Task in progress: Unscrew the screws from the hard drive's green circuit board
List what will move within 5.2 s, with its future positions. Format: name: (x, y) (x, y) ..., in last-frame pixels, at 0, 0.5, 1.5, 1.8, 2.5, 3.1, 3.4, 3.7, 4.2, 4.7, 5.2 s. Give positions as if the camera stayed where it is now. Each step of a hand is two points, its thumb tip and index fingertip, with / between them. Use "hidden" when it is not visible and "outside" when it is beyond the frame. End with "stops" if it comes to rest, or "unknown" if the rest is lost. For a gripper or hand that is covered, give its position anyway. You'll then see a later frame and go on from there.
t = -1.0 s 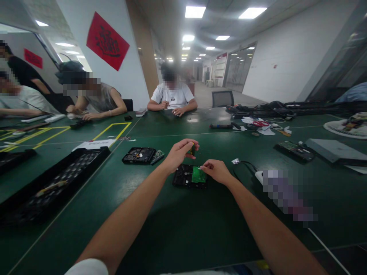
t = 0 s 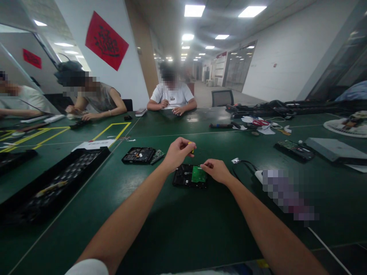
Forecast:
left hand: (195, 144)/(192, 145) (197, 145)/(198, 146) (192, 142)/(196, 142) (197, 146)/(193, 145) (197, 146)/(194, 146) (198, 146)/(195, 146) (195, 144)/(196, 142) (196, 145)/(195, 145) (197, 145)/(198, 146) (194, 144)/(197, 141) (195, 148)/(200, 138)

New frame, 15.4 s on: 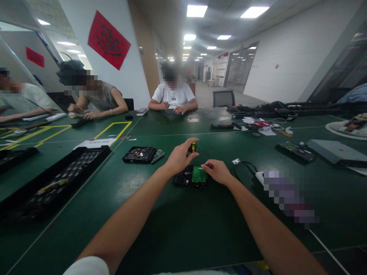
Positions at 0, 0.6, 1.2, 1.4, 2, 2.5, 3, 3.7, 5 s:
left hand: (198, 153)/(198, 140) (198, 153)/(198, 141) (198, 153)/(198, 142) (200, 154)/(196, 145) (194, 151)/(199, 140) (195, 146)/(200, 141) (196, 146)/(196, 143) (195, 144)/(193, 144) (194, 143)/(196, 146)

